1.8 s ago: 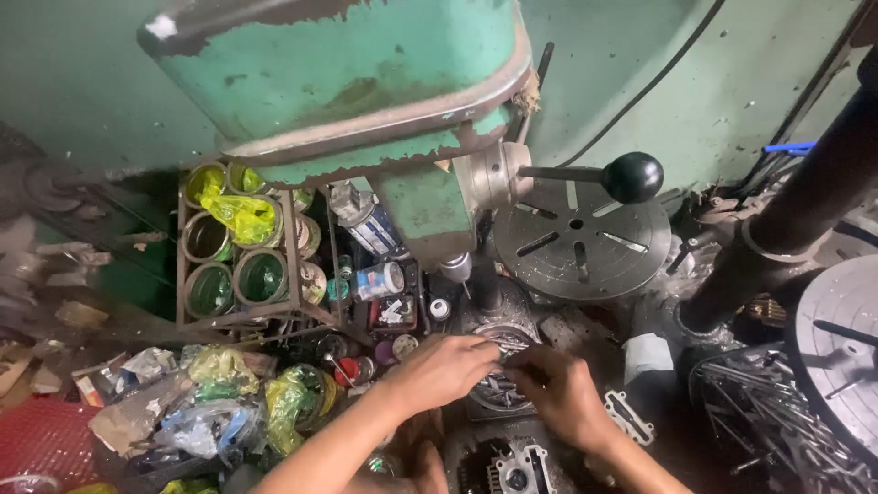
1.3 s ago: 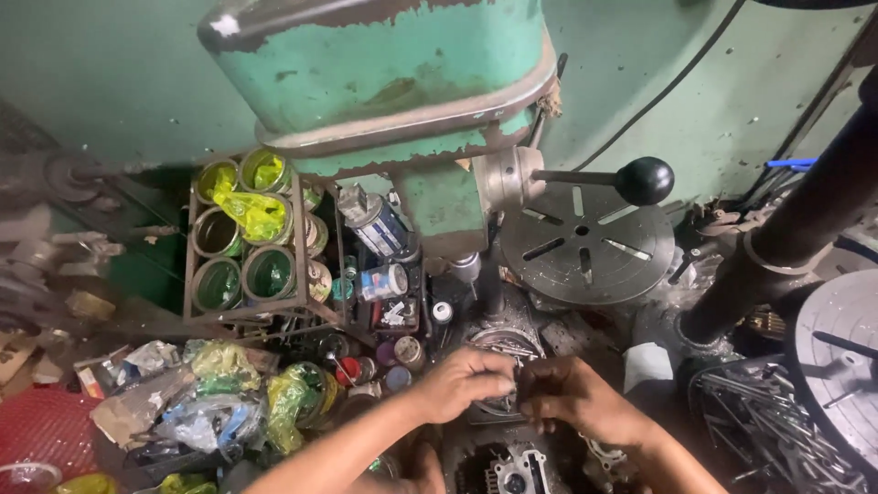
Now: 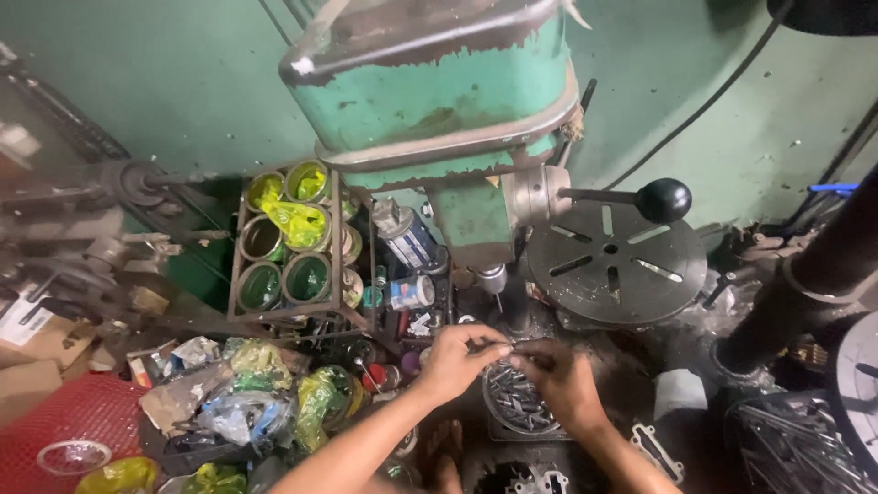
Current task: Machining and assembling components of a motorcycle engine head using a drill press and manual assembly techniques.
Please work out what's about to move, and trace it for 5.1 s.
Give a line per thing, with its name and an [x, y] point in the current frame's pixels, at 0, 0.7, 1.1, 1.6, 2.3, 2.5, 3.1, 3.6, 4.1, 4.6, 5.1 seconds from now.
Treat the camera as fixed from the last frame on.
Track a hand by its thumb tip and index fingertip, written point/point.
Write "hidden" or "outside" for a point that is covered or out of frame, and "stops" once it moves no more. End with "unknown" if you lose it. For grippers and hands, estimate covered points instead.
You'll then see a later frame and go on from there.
small metal pin: [512, 351] [516, 366] [533, 344] [517, 345] [504, 336] [499, 330] [499, 319] stops
left hand: [507, 354]/[511, 346] [493, 332]/[500, 339] [460, 401]/[489, 350] [511, 349]/[511, 341] [499, 338]/[501, 332] [494, 329]/[500, 326] [498, 318]/[503, 313] stops
right hand: [510, 361]/[512, 351] [519, 378]/[527, 389] [536, 345]/[533, 347] [524, 347]/[522, 353] [506, 342]/[504, 334] [503, 336]/[504, 333] [505, 327]/[512, 324] stops

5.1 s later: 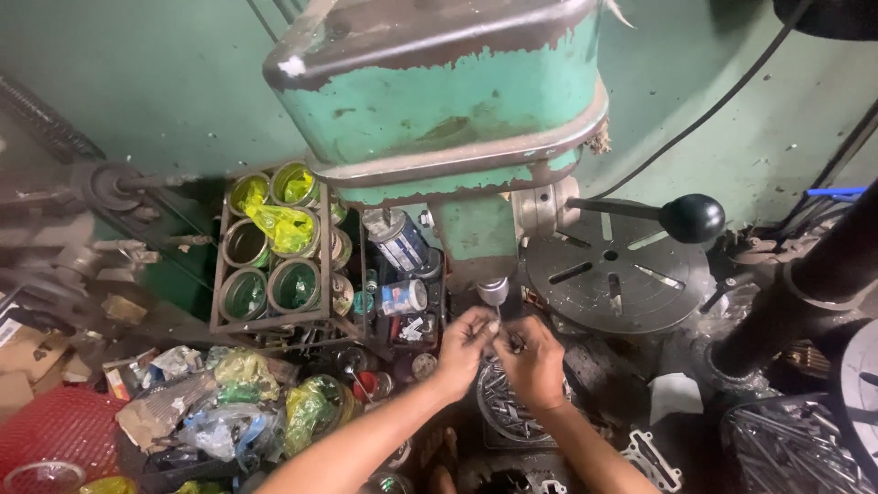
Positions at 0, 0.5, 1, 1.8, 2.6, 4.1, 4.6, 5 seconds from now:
small metal pin: [498, 329] [498, 330] [500, 328] [498, 328] [499, 331] [501, 335] [503, 345] [506, 345]
left hand: [496, 329]/[500, 323] [500, 328]/[500, 321] [501, 325]/[501, 322] [496, 326]/[499, 323] [490, 334]/[497, 326] [497, 336]/[501, 331] [492, 334]/[494, 331] [503, 347]/[497, 334]
right hand: [500, 336]/[507, 334] [500, 338]/[509, 335] [503, 338]/[512, 335] [502, 337]/[505, 334] [505, 343]/[499, 337] [504, 338]/[502, 343] [501, 358]/[502, 352] [505, 358]/[505, 347]

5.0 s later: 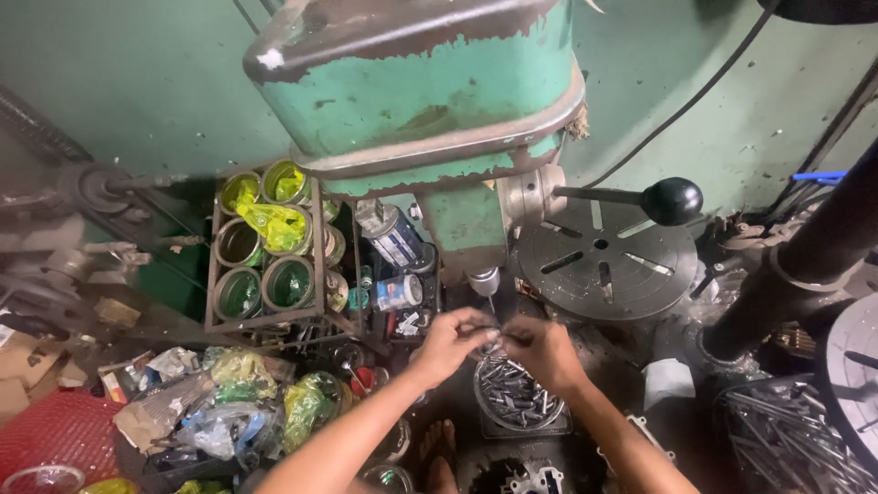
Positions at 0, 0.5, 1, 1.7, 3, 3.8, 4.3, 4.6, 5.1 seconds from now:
small metal pin: [499, 335] [494, 323] [494, 319] [492, 320] [505, 328] [504, 327] [497, 322] stops
left hand: [496, 336]/[490, 324] [488, 320]/[489, 315] [490, 318]/[491, 310] [491, 318]/[493, 309] [528, 284]/[522, 253] [520, 283]/[508, 285] [486, 325]/[488, 315] [493, 320]/[492, 308] [492, 317]/[491, 307]
right hand: [499, 347]/[498, 337] [496, 333]/[498, 323] [500, 324]/[499, 316] [496, 326]/[499, 324] [505, 332]/[508, 326] [506, 330]/[507, 325] [503, 328]/[504, 326] [503, 331]/[504, 327] [500, 323]/[499, 319]

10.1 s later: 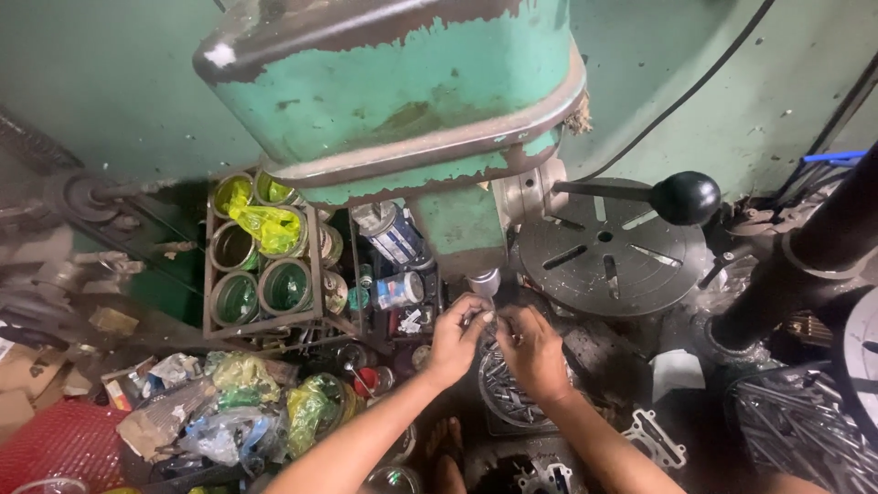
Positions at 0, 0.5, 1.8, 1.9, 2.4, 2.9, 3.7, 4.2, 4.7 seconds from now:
left hand: [491, 313]/[493, 312] [491, 313]/[494, 312] [492, 315]/[494, 309] [493, 312]/[495, 308] [490, 313]/[493, 307] [494, 315]/[495, 308] [494, 313]/[494, 305] [495, 312]/[496, 305] [503, 331]/[495, 302]

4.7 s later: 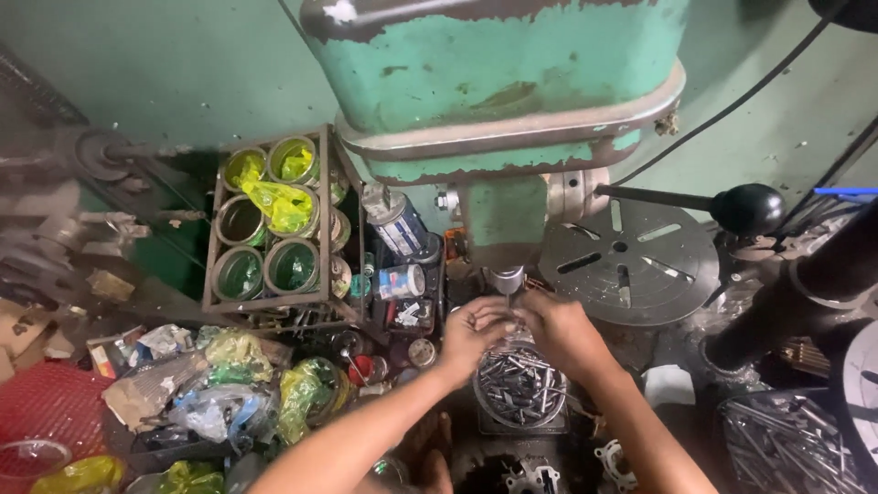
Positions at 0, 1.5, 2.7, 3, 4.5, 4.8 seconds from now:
finned engine cylinder head: [528, 480] [528, 480] [524, 493] outside [526, 480] [476, 416]
left hand: [516, 330]/[510, 301] [520, 311]/[510, 302] [472, 443]/[459, 398] [515, 471]/[476, 405] [503, 434]/[492, 451] [469, 404]/[446, 406]
right hand: [517, 317]/[514, 309] [545, 350]/[560, 351] outside/[527, 488] [531, 478]/[528, 468] [530, 467]/[519, 459] outside

